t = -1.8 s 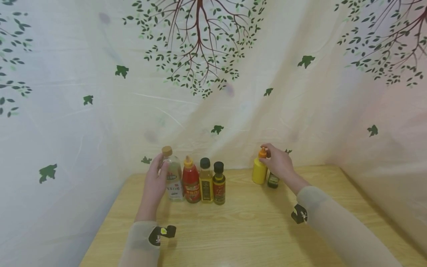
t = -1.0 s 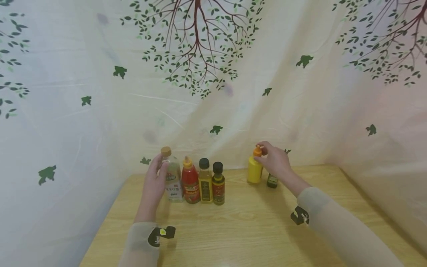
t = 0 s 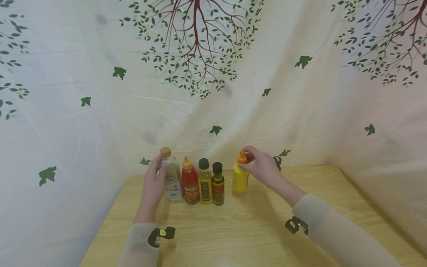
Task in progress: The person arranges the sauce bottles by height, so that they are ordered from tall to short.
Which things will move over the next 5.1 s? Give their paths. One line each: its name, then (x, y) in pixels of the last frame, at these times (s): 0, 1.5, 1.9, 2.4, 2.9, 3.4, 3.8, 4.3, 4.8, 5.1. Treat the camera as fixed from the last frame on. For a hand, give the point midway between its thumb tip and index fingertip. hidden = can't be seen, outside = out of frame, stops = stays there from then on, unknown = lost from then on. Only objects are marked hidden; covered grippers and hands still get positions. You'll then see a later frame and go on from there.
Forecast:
yellow squeeze bottle with orange cap: (241, 175) (234, 188) stops
right hand: (240, 159) (233, 172) (231, 173) (231, 174) (232, 172) (244, 162) (257, 156) (267, 154) (272, 155) (273, 156)

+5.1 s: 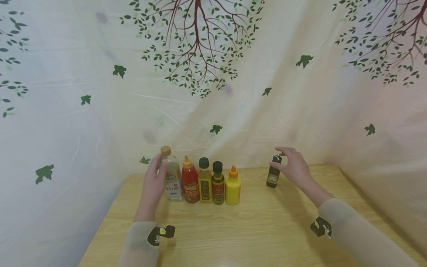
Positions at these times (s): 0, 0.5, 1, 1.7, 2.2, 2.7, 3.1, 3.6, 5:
small dark green bottle with black cap: (274, 171) (274, 171) (273, 172) (273, 171) (273, 172) (269, 174) (262, 174) (256, 177) (247, 186)
right hand: (273, 156) (273, 158) (274, 159) (274, 159) (274, 160) (269, 160) (262, 161) (256, 164) (246, 173)

